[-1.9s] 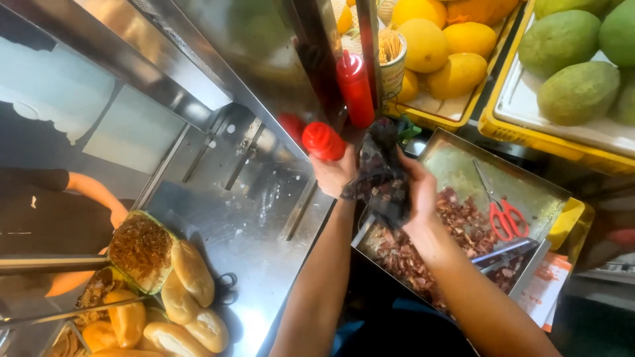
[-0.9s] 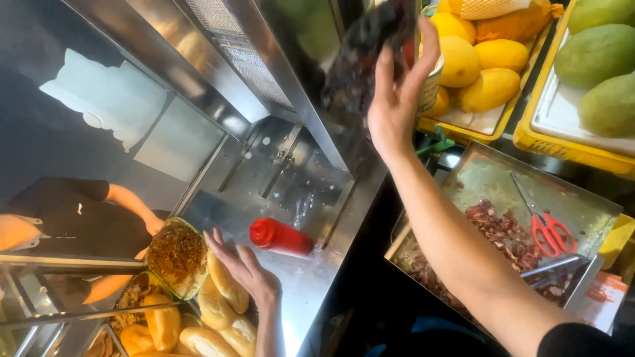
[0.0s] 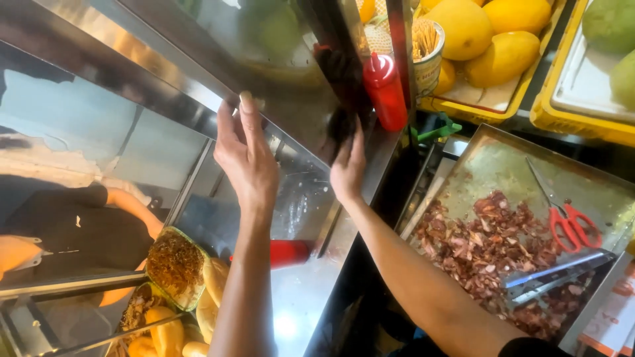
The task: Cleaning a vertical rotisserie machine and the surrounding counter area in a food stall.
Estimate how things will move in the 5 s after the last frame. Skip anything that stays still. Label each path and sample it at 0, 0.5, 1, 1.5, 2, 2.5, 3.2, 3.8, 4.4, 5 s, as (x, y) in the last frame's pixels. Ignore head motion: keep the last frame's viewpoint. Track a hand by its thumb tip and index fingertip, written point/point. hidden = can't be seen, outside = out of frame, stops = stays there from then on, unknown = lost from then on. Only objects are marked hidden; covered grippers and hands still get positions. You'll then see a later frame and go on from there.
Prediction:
dark cleaning cloth: (340, 131) (334, 122) (334, 121) (343, 52) outside (315, 28) (286, 9) (331, 69) (329, 76) (348, 132)
left hand: (245, 96)/(237, 87) (254, 83)/(249, 81) (268, 80)/(253, 83) (274, 96)/(267, 120) (276, 96)/(268, 121) (278, 93)/(248, 96) (278, 100)/(249, 101) (282, 96)/(250, 93) (282, 111)/(273, 127) (269, 106)/(256, 115)
right hand: (342, 135)/(352, 109) (332, 136)/(343, 107) (333, 131)/(349, 102) outside outside (321, 57)/(316, 27) (297, 20)/outside (339, 98)/(344, 75) (331, 119)/(340, 84) (344, 139)/(345, 127)

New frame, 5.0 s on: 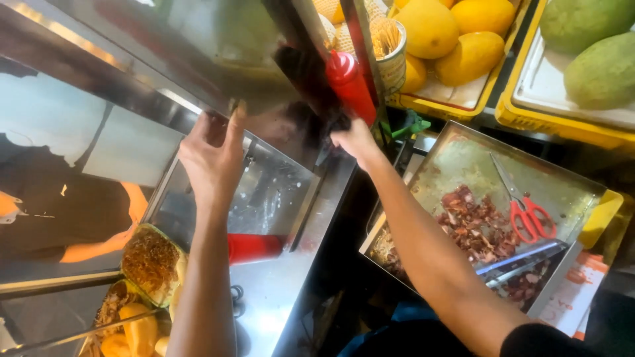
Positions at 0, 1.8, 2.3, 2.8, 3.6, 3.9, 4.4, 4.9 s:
red squeeze bottle: (248, 248) (249, 238) (258, 231) (265, 230) (256, 204) (322, 140) (303, 169) (234, 247)
dark cleaning cloth: (335, 132) (267, 44) (331, 160) outside (342, 201) (389, 185) (394, 178) (344, 113)
left hand: (246, 108)/(234, 116) (253, 250)/(207, 236) (259, 244)/(219, 231) (269, 241)/(239, 227) (270, 217)/(237, 195) (345, 152)/(300, 130) (330, 167)/(281, 152) (254, 240)/(212, 243)
right hand: (330, 140)/(333, 127) (251, 82)/(242, 70) (359, 166)/(336, 174) outside (340, 186)/(322, 172) (391, 171)/(390, 144) (377, 171)/(378, 151) (348, 135)/(336, 120)

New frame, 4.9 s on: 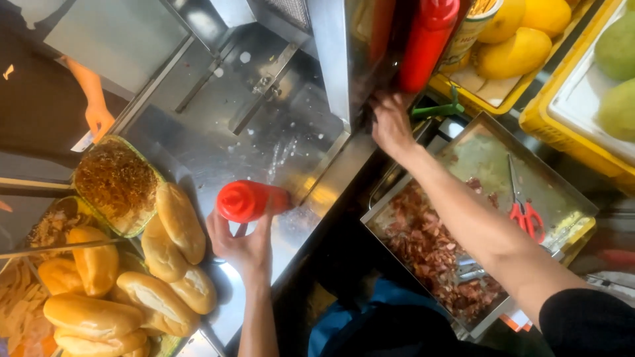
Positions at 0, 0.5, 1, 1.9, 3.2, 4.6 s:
red squeeze bottle: (251, 201) (232, 175) (212, 171) (231, 162) stops
red squeeze bottle: (427, 45) (427, 45) (427, 45) (427, 45) (398, 144) (271, 222)
dark cleaning cloth: (377, 97) (376, 140) (376, 139) (338, 160) (423, 141) (421, 55)
left hand: (274, 199)/(227, 191) (257, 176)/(207, 164) (235, 180)/(190, 165) (255, 179)/(215, 160) (413, 157)/(382, 143) (289, 232)/(248, 214)
right hand: (373, 120)/(367, 102) (383, 152)/(371, 130) (383, 140)/(372, 123) (347, 174)/(337, 150) (421, 134)/(430, 123) (422, 78)/(423, 49)

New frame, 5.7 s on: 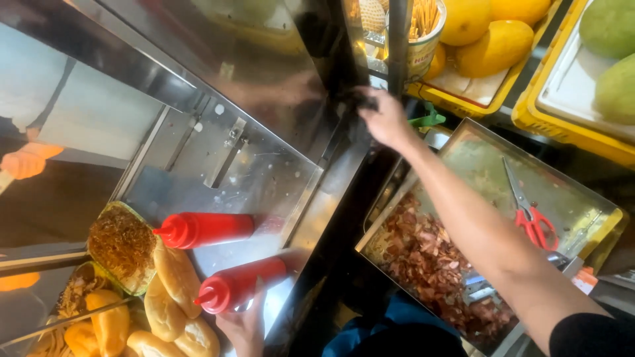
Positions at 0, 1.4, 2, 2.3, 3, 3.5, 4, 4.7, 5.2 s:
red squeeze bottle: (240, 284) (240, 283) (236, 280) (234, 279) (235, 279) (235, 279) (230, 283) (225, 286) (224, 294)
dark cleaning cloth: (359, 102) (365, 78) (369, 96) (374, 93) (352, 118) (361, 141) (338, 165) (313, 221) (313, 218)
left hand: (264, 287)/(233, 278) (262, 284)/(228, 269) (260, 287)/(230, 271) (261, 287)/(229, 269) (263, 283)/(235, 265) (265, 281)/(242, 269) (262, 288)/(237, 273) (256, 285)/(231, 272) (260, 287)/(226, 276)
right hand: (364, 112)/(355, 88) (357, 112)/(362, 69) (360, 120)/(367, 102) (371, 121)/(374, 101) (350, 122)/(361, 101) (366, 133)/(373, 117) (346, 159)/(342, 148) (321, 212)/(315, 203) (328, 222)/(310, 205)

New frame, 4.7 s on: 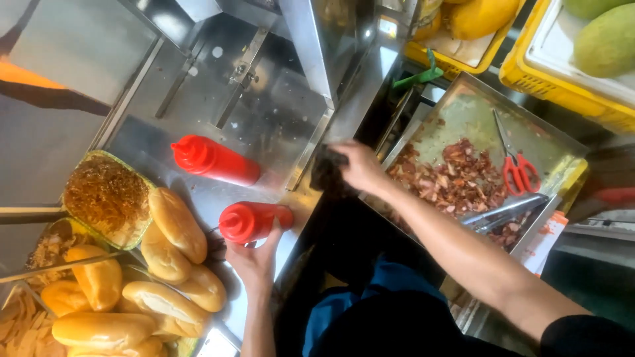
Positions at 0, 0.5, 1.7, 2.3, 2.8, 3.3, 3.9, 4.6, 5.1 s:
red squeeze bottle: (214, 161) (214, 161) (214, 161) (214, 161) (214, 161) (214, 161) (214, 161) (384, 72) (389, 21)
red squeeze bottle: (254, 221) (250, 234) (251, 238) (202, 319) (398, 60) outside outside stops
dark cleaning cloth: (328, 170) (327, 167) (372, 63) (310, 230) (436, 142) (454, 125) (423, 131) (417, 167) (399, 149)
left hand: (279, 226)/(250, 215) (284, 228)/(244, 218) (287, 240)/(255, 224) (270, 257)/(219, 248) (414, 65)/(372, 43) outside (267, 157)/(193, 184) (411, 83)/(365, 65) (413, 59)/(354, 39)
right hand: (337, 160)/(331, 150) (343, 171)/(324, 153) (382, 74)/(379, 59) (300, 222)/(302, 214) (429, 128)/(413, 130) (455, 101)/(428, 107) (442, 88)/(391, 98) (415, 156)/(410, 148) (392, 145)/(395, 138)

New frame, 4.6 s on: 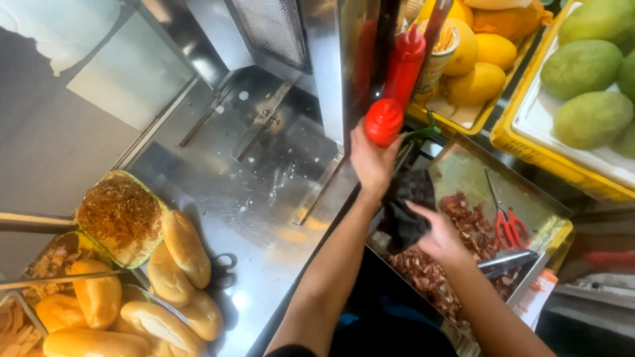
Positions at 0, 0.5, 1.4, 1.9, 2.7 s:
red squeeze bottle: (383, 125) (391, 83) (391, 102) stops
dark cleaning cloth: (405, 210) (390, 193) (273, 193) outside outside
left hand: (404, 137)/(367, 117) (407, 114)/(361, 92) (265, 206)/(246, 196) (282, 202)/(256, 190) (290, 200)/(260, 183)
right hand: (404, 199)/(400, 193) (384, 188)/(388, 183) (275, 191)/(269, 179) outside (223, 12)/outside

